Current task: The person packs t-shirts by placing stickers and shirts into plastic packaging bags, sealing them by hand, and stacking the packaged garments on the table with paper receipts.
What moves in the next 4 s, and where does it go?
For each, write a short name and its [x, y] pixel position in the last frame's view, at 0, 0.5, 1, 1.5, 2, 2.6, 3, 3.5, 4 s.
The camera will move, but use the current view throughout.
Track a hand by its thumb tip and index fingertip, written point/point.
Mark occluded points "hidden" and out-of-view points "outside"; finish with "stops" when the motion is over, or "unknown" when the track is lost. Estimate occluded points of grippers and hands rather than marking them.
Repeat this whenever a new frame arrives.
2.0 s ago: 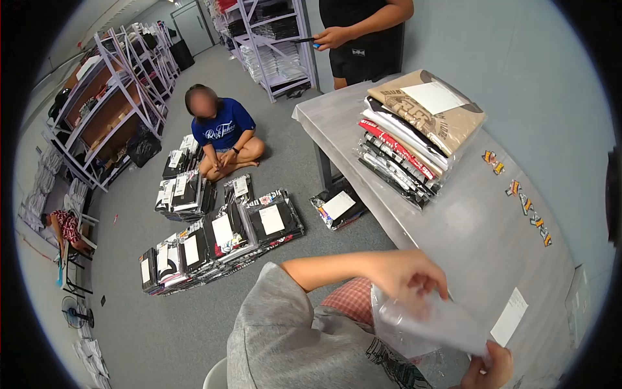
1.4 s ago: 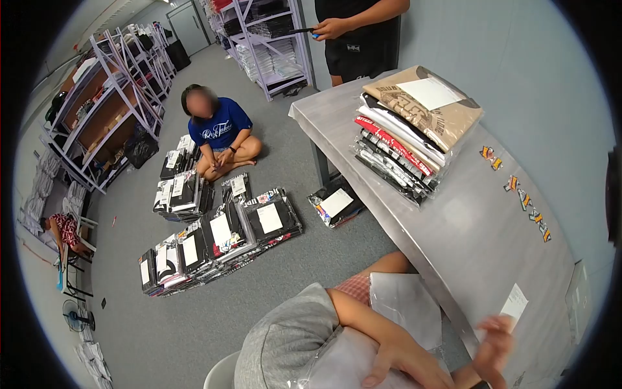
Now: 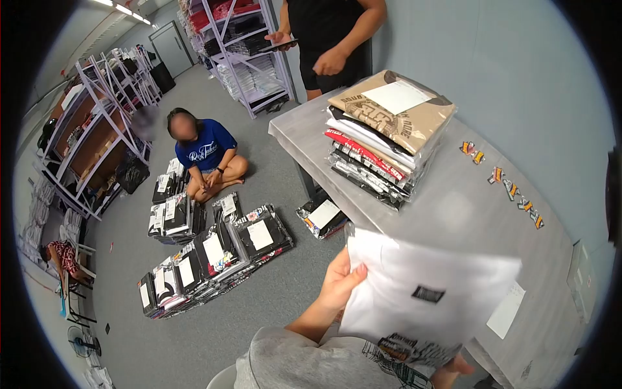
bagged white t-shirt with small gray print: [424, 303] [555, 298] [546, 324] [537, 322] stops
bagged white t-shirt with bold black lettering: [398, 321] [398, 321] [398, 321] [398, 321] [398, 321] [398, 321] [398, 321] [393, 321] [403, 354]
white paper receipt: [507, 311] [507, 311] [507, 311] [507, 311] [483, 307] [541, 326] stops
left hand: [364, 267]/[369, 237] [435, 326]/[464, 285] [415, 301]/[428, 288] [424, 303]/[433, 295] [420, 310]/[429, 300] [411, 313]/[419, 302] [391, 308]/[395, 289] [372, 303]/[368, 273] [368, 310]/[372, 297]
right hand: [459, 331]/[461, 314] [517, 361]/[527, 352] [535, 370]/[537, 368] [529, 350]/[536, 358] [463, 336]/[481, 319] [523, 334]/[533, 333] [480, 334]/[486, 330] [427, 343]/[429, 348] [444, 366]/[452, 379]

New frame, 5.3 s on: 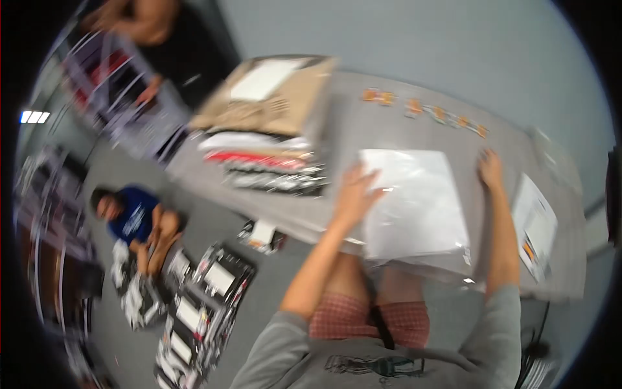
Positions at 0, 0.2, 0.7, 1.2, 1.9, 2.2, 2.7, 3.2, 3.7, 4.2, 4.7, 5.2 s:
bagged white t-shirt with bold black lettering: [413, 206] [414, 206] [414, 206] [414, 206] [414, 207] [413, 208] [440, 269] [394, 353] [383, 321] [370, 341] [388, 327] [462, 182]
orange holographic logo sticker: [479, 130] [479, 130] [476, 129] [479, 153] [455, 195] [449, 246] [543, 242] [416, 323] hidden hidden hidden hidden
left hand: [383, 190]/[377, 171] [387, 192]/[379, 172] [387, 191]/[379, 172] [386, 196]/[381, 173] [412, 302]/[424, 287] [411, 299]/[417, 292] [537, 265]/[587, 227] [417, 356]/[462, 347] [390, 321]/[404, 309] [308, 367]/[290, 273] [290, 329]/[296, 323] [401, 98]/[390, 128]
right hand: [481, 160]/[484, 150] [481, 141]/[487, 133] [476, 135]/[476, 126] [476, 155]/[482, 153] [458, 196]/[455, 188] [452, 251]/[456, 240] [542, 254]/[532, 231] [416, 335]/[407, 311] [468, 280]/[453, 274] [453, 316]/[439, 312] [492, 295]/[472, 295] [567, 161]/[554, 157]

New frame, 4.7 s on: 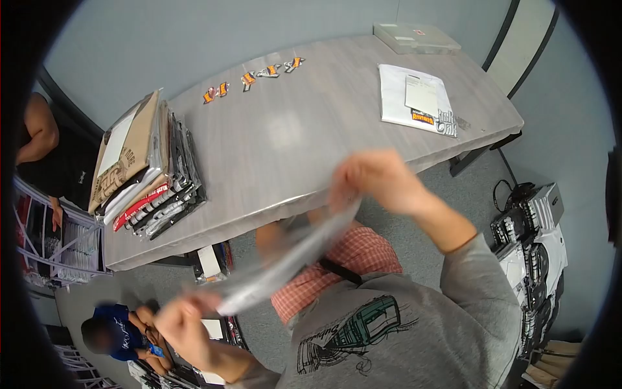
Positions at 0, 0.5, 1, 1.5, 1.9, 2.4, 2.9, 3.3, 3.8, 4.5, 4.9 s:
bagged white t-shirt with bold black lettering: [289, 261] [260, 106] [285, 160] [287, 161] [308, 232] [406, 291] [393, 310] [369, 299] [320, 261] [317, 226] [327, 157]
left hand: [189, 301]/[205, 299] [147, 100]/[164, 119] [254, 199]/[259, 208] [247, 214]/[252, 206] [304, 287]/[288, 237] [337, 368]/[409, 317] [323, 377]/[404, 323] [257, 337]/[284, 319] [263, 284]/[240, 268] outside outside
right hand: [346, 168]/[332, 182] [336, 11]/[326, 21] [336, 154]/[340, 147] [327, 191]/[315, 172] [370, 247]/[346, 240] [464, 244]/[385, 239] [380, 292]/[332, 295] [379, 264]/[334, 253] [368, 226]/[336, 220] [355, 202]/[337, 199] [389, 165]/[371, 157]

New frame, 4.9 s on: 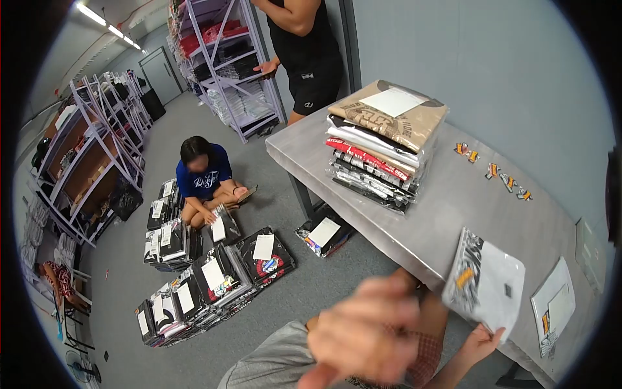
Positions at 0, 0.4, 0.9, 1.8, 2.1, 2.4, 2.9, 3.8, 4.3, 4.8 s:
bagged white t-shirt with bold black lettering: [485, 283] [474, 257] [474, 257] [473, 256] [470, 255] [470, 255] [470, 255] [470, 255] [465, 254] [450, 263]
white paper receipt: [559, 307] [559, 307] [559, 306] [509, 306] stops
orange holographic logo sticker: [465, 277] [455, 222] [455, 222] [456, 216] [455, 209] [456, 209] [456, 209] [456, 209] [455, 206] [444, 214]
left hand: [308, 383]/[394, 361] [407, 344]/[407, 338] [414, 360]/[411, 354] [443, 290]/[449, 288] [422, 283]/[431, 281] [410, 282]/[415, 281] [407, 309]/[411, 318] [419, 318]/[417, 322] [416, 318]/[414, 324] [418, 315]/[425, 318]
right hand: [506, 330]/[504, 314] [451, 334]/[449, 323] [526, 313]/[549, 311] [494, 331]/[500, 318] [495, 340]/[507, 321] [484, 323]/[476, 327] [416, 312]/[410, 317] [458, 300]/[455, 294] [469, 285]/[455, 278] [463, 286]/[442, 277]

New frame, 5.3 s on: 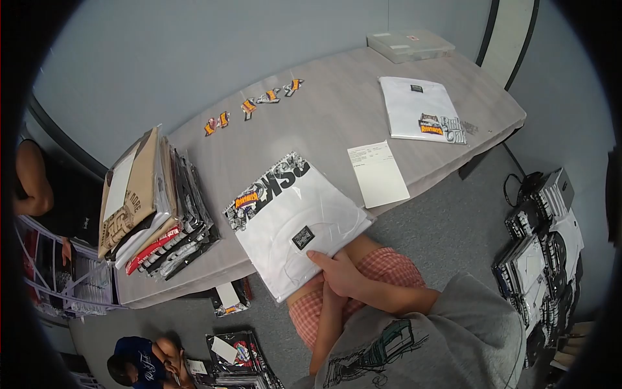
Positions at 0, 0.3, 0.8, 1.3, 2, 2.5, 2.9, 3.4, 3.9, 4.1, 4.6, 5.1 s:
bagged white t-shirt with small gray print: [420, 111] [420, 111] [420, 111] [420, 111] [420, 111] [395, 97] [238, 214] [358, 98] [175, 347] [268, 231] [282, 215] [301, 181]
bagged white t-shirt with bold black lettering: [296, 226] [292, 210] [405, 72] [360, 116] [298, 188] [298, 188] [298, 188] [303, 188] [255, 202] [254, 220] [293, 217] [306, 185]
orange holographic logo sticker: [247, 199] [242, 196] [366, 42] [317, 108] [253, 166] [253, 166] hidden hidden hidden hidden hidden hidden
left hand: [334, 264]/[342, 255] [331, 266]/[340, 260] [336, 264]/[342, 263] [336, 263]/[343, 263] [336, 265]/[344, 264] [335, 263]/[345, 261] [336, 266]/[341, 263] [269, 159]/[246, 145] [242, 176]/[223, 188] [238, 197]/[237, 208] [241, 220]/[242, 218] [250, 194]/[257, 187]
right hand: [309, 252]/[308, 238] [313, 244]/[311, 224] [419, 101]/[415, 93] [377, 126]/[369, 117] [413, 136]/[412, 107] [424, 93]/[428, 90] [321, 187]/[312, 180] [449, 137]/[437, 129] [404, 140]/[408, 139] [342, 129]/[344, 126] [328, 149]/[330, 137] [341, 125]/[346, 134]

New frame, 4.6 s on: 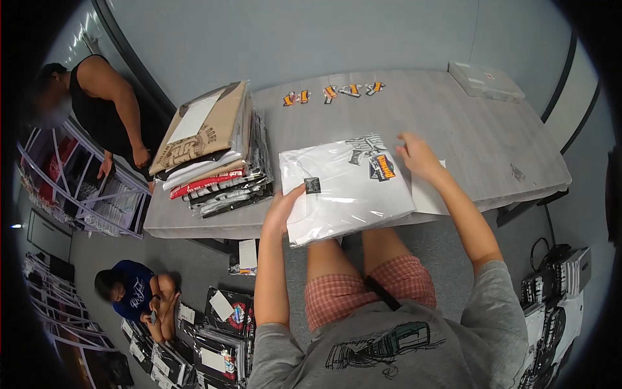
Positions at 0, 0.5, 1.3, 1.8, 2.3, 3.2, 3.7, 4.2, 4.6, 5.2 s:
bagged white t-shirt with small gray print: [345, 189] [379, 160] [482, 130] [481, 131] [481, 128] [464, 135] stops
bagged white t-shirt with bold black lettering: [345, 199] [368, 174] [454, 153] [466, 165] [468, 162] hidden hidden hidden hidden hidden
white paper receipt: [429, 194] [429, 194] [429, 194] [429, 194] [429, 194] [490, 120] [471, 123] stops
bagged tan t-shirt with paper slip: [200, 126] [200, 126] [200, 126] [200, 126] [200, 126] [200, 126] [200, 126] [201, 127] [190, 74] [304, 255]
left hand: [303, 184]/[300, 184] [324, 162]/[328, 160] [469, 144]/[463, 163] [454, 161]/[446, 134] [458, 153]/[449, 133] [369, 269]/[375, 270] [364, 261]/[375, 261] [361, 262]/[372, 261] [354, 263]/[368, 259] [286, 281]/[312, 252]
right hand: [396, 149]/[400, 140] [414, 131]/[414, 142] [463, 216]/[459, 219] [496, 168]/[504, 166] [492, 174]/[504, 163] [507, 147]/[508, 137] [418, 101]/[425, 87] [189, 167]/[188, 138] [192, 86]/[193, 79] [394, 291]/[395, 291]

